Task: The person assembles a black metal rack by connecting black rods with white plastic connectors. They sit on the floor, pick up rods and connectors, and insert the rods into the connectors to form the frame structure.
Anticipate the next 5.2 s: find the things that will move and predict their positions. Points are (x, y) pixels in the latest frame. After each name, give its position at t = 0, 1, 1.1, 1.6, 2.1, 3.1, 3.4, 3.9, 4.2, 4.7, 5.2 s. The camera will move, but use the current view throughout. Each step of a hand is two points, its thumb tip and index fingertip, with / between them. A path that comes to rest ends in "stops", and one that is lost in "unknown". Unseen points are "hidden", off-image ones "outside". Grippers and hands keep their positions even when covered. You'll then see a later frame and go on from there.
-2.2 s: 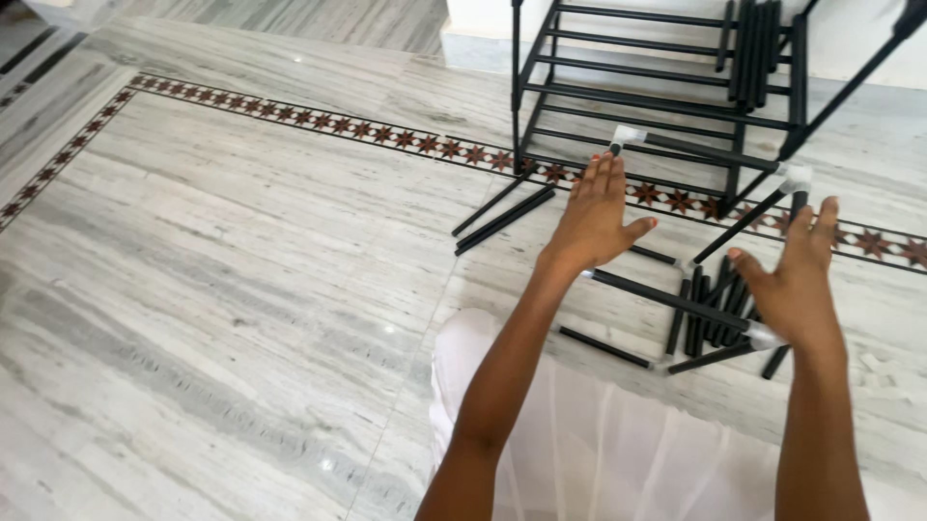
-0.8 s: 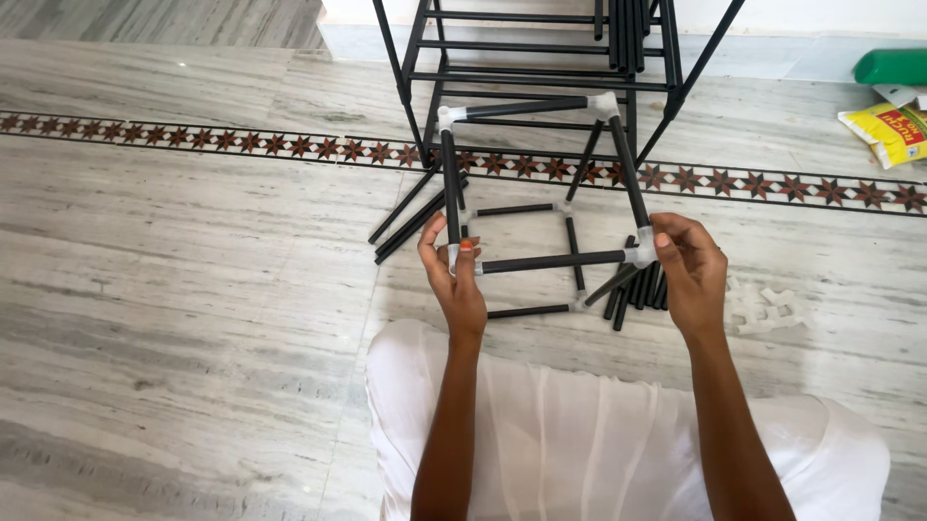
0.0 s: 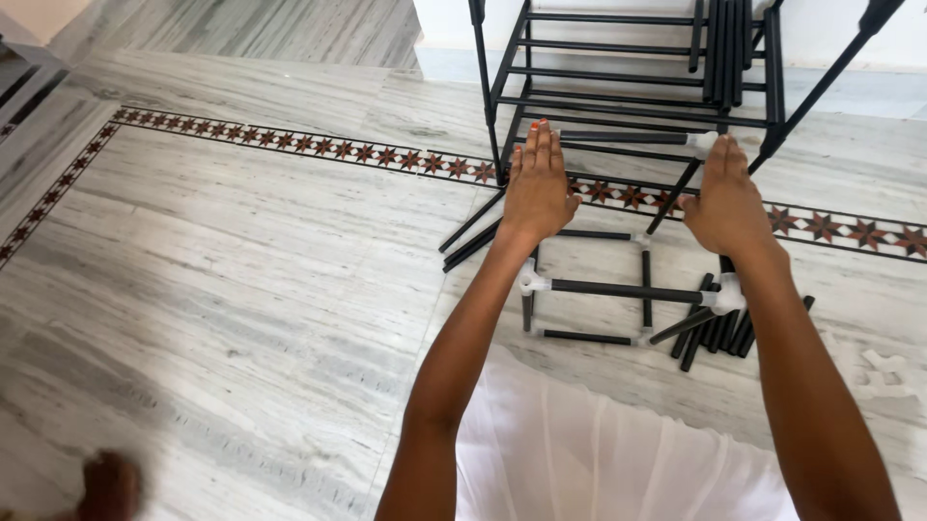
cube frame of black rods with white connectors: (616, 246) (625, 253) (622, 263) (628, 271) (628, 301) (620, 302) (640, 289) (657, 252) (651, 249) (631, 232) (617, 231)
white plastic corner connector: (727, 297) (738, 316) (740, 332) (751, 352) (755, 419) (752, 428) (788, 396) (769, 325) (761, 315) (725, 297) (690, 302)
left hand: (580, 198)/(552, 131) (564, 161)/(556, 138) (562, 151)/(567, 150) (569, 162)/(578, 161) (555, 198)/(581, 186) (553, 241)/(558, 235) (550, 227)/(543, 214) (554, 260)/(553, 237) (560, 269)/(548, 237) (550, 274)/(521, 257) (559, 285)/(512, 263)
right hand: (684, 199)/(729, 140) (695, 169)/(699, 150) (704, 152)/(701, 155) (724, 163)/(711, 171) (750, 207)/(744, 214) (663, 265)/(673, 261) (682, 266)/(697, 256) (801, 316)/(758, 286) (768, 322)/(735, 293) (667, 341)/(678, 319) (647, 352)/(656, 355)

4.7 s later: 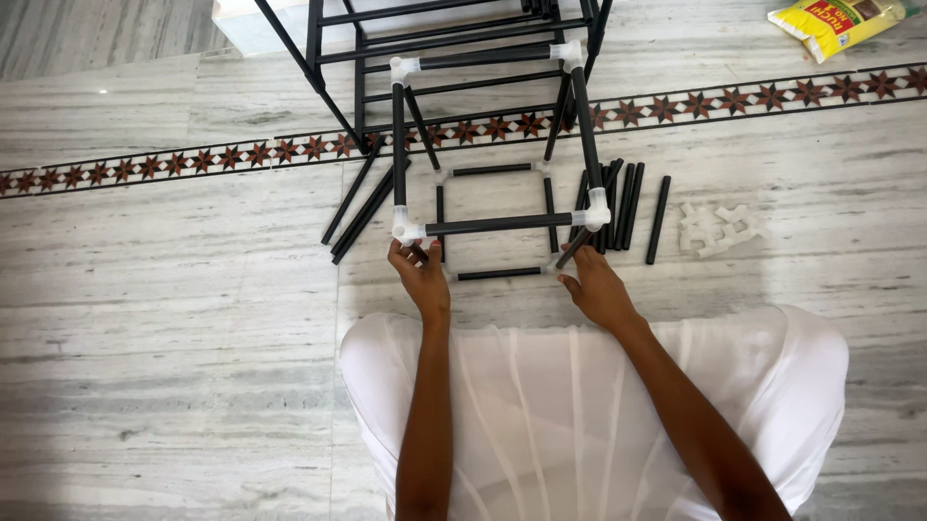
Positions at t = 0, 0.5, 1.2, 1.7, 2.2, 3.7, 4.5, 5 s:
cube frame of black rods with white connectors: (497, 177) (488, 176) (488, 167) (499, 171) (502, 151) (503, 162) (510, 162) (513, 167)
white plastic corner connector: (595, 213) (571, 224) (547, 234) (548, 239) (554, 245) (558, 265) (554, 284) (552, 289)
left hand: (436, 243)/(403, 235) (450, 248)/(400, 241) (477, 251)/(435, 234) (521, 206)/(515, 218) (529, 204)/(512, 231) (526, 217)/(510, 241) (522, 226)/(503, 249) (524, 232)/(503, 253)
right hand: (559, 271)/(563, 246) (549, 283)/(559, 282) (555, 258)/(552, 249) (588, 216)/(534, 236) (545, 242)/(545, 275) (557, 263)/(533, 285) (542, 282)/(526, 304) (540, 288)/(523, 308)

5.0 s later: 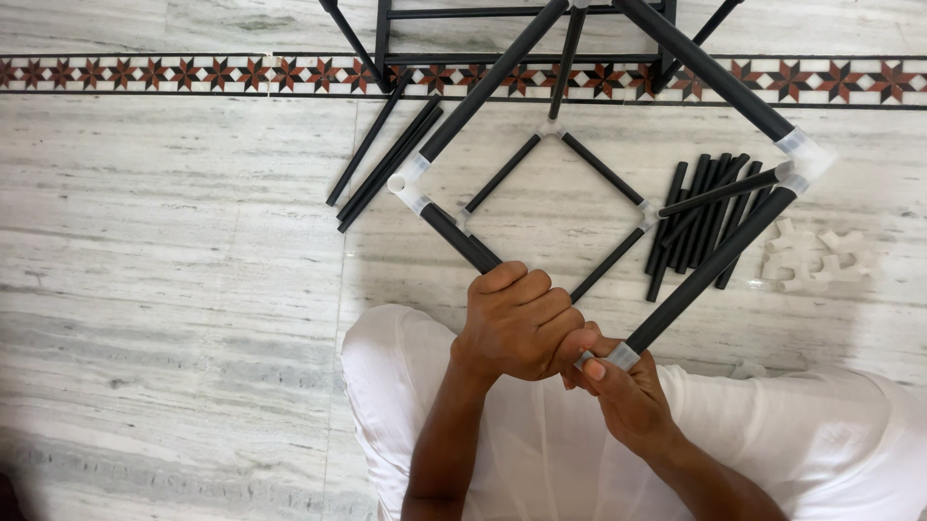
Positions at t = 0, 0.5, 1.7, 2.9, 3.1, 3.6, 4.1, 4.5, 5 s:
cube frame of black rods with white connectors: (587, 191) (584, 196) (606, 232) (587, 222) (579, 231) (566, 247) (583, 273) (604, 295) (625, 301)
white plastic corner connector: (610, 360) (623, 380) (617, 368) (626, 363) (727, 389) (664, 392) (647, 381) (659, 388) (673, 397)
left hand: (594, 318)/(558, 328) (553, 306)/(521, 317) (581, 386)/(561, 350) (641, 356)/(647, 349) (663, 363)/(644, 374) (664, 356)/(647, 351) (662, 462)/(641, 430) (654, 392)/(624, 398) (670, 416)/(621, 411)
right hand: (595, 361)/(567, 371) (634, 385)/(579, 394) (746, 327)/(710, 339) (589, 367)/(645, 370) (612, 357)/(683, 369) (705, 384)/(676, 345) (672, 325)/(644, 308) (673, 323)/(649, 305) (687, 349)/(670, 340)

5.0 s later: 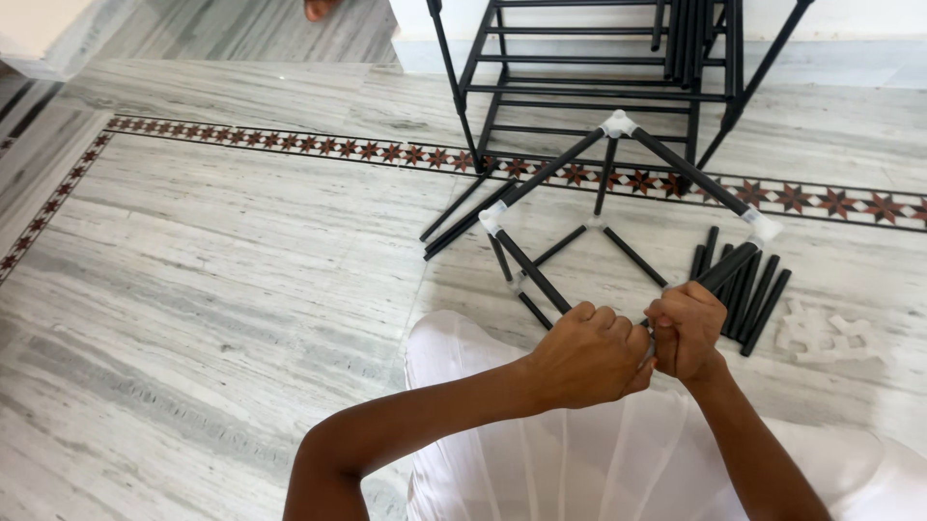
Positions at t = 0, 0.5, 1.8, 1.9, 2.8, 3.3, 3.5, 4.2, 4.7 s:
cube frame of black rods with white connectors: (617, 258) (610, 255) (664, 236) (637, 232) (583, 240) stops
white plastic corner connector: (650, 347) (644, 354) (689, 496) (677, 475) (614, 357) (645, 349) (655, 343) (632, 341) (641, 339)
left hand: (648, 362)/(613, 356) (646, 370)/(609, 367) (669, 405)/(627, 414) (658, 434)/(620, 444) (604, 357)/(613, 346) (612, 362)/(613, 327) (569, 335)/(577, 312) (585, 330)/(582, 307) (585, 334)/(579, 309)
right hand: (659, 307)/(651, 308) (658, 316)/(652, 318) (718, 293)/(702, 296) (702, 302)/(688, 309) (634, 370)/(643, 347) (634, 361)/(654, 339) (636, 354)/(658, 335) (609, 358)/(635, 337) (627, 353)/(646, 332)

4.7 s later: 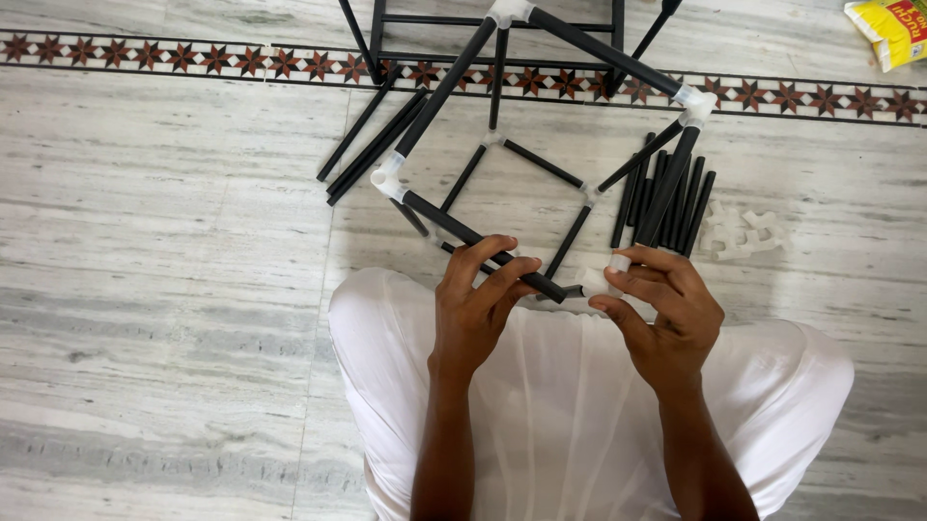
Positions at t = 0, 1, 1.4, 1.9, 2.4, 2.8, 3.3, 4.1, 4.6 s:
cube frame of black rods with white connectors: (530, 177) (526, 176) (522, 172) (524, 165) (549, 141) (561, 147) (575, 136) (570, 144) (553, 159)
white plastic corner connector: (605, 282) (607, 295) (603, 296) (585, 290) (576, 278) (575, 281) (569, 290) (457, 235) (459, 248)
left hand: (540, 283)/(534, 258) (542, 274)/(535, 250) (538, 271)/(539, 246) (531, 267)/(540, 252) (530, 281)/(536, 258) (590, 285)/(581, 267) (603, 289)/(570, 274) (404, 204)/(432, 169) (430, 166)/(433, 125)
right hand: (590, 300)/(610, 273) (577, 310)/(599, 296) (570, 317)/(593, 295) (564, 323)/(585, 293) (630, 272)/(616, 233) (615, 272)/(609, 248) (601, 267)/(603, 247) (604, 242)/(583, 220) (616, 253)/(553, 237)

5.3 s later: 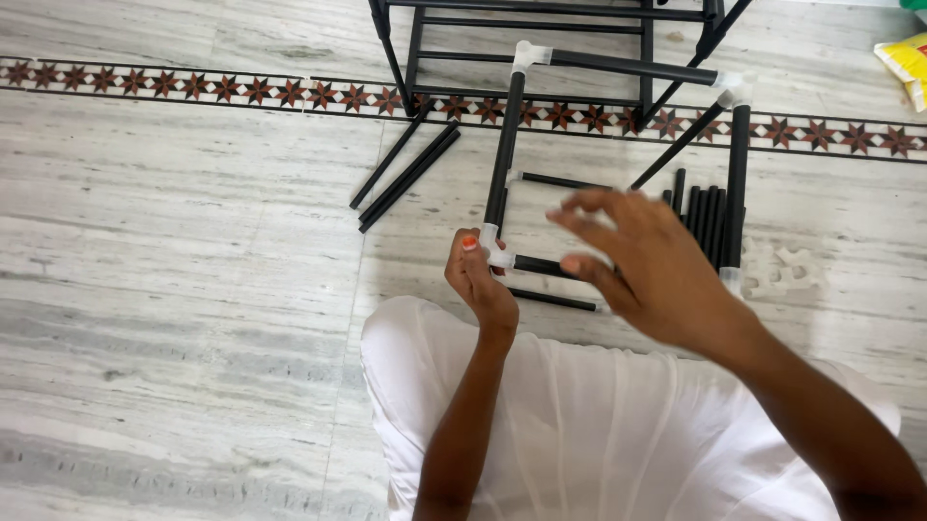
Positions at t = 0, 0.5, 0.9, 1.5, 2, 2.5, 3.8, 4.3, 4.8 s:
cube frame of black rods with white connectors: (601, 200) (601, 206) (591, 196) (598, 223) (609, 222) (596, 216) (653, 209) (642, 211) (633, 227)
white plastic corner connector: (492, 249) (508, 260) (494, 262) (472, 243) (475, 238) (462, 234) (522, 203) (513, 212) (499, 252)
left hand: (468, 237)/(495, 252) (462, 226)/(468, 187) (448, 226)/(459, 186) (431, 224)/(433, 211) (642, 316)/(667, 285) (634, 321)/(614, 302) (743, 335)/(704, 285) (729, 319)/(697, 324) (739, 334)/(712, 331)
right hand: (572, 255)/(560, 214) (503, 88)/(512, 87) (496, 88)/(503, 77) (636, 95)/(623, 66) (634, 322)/(645, 300) (640, 346)/(666, 324) (734, 255)/(711, 226) (725, 249)/(700, 240) (726, 265)/(704, 259)

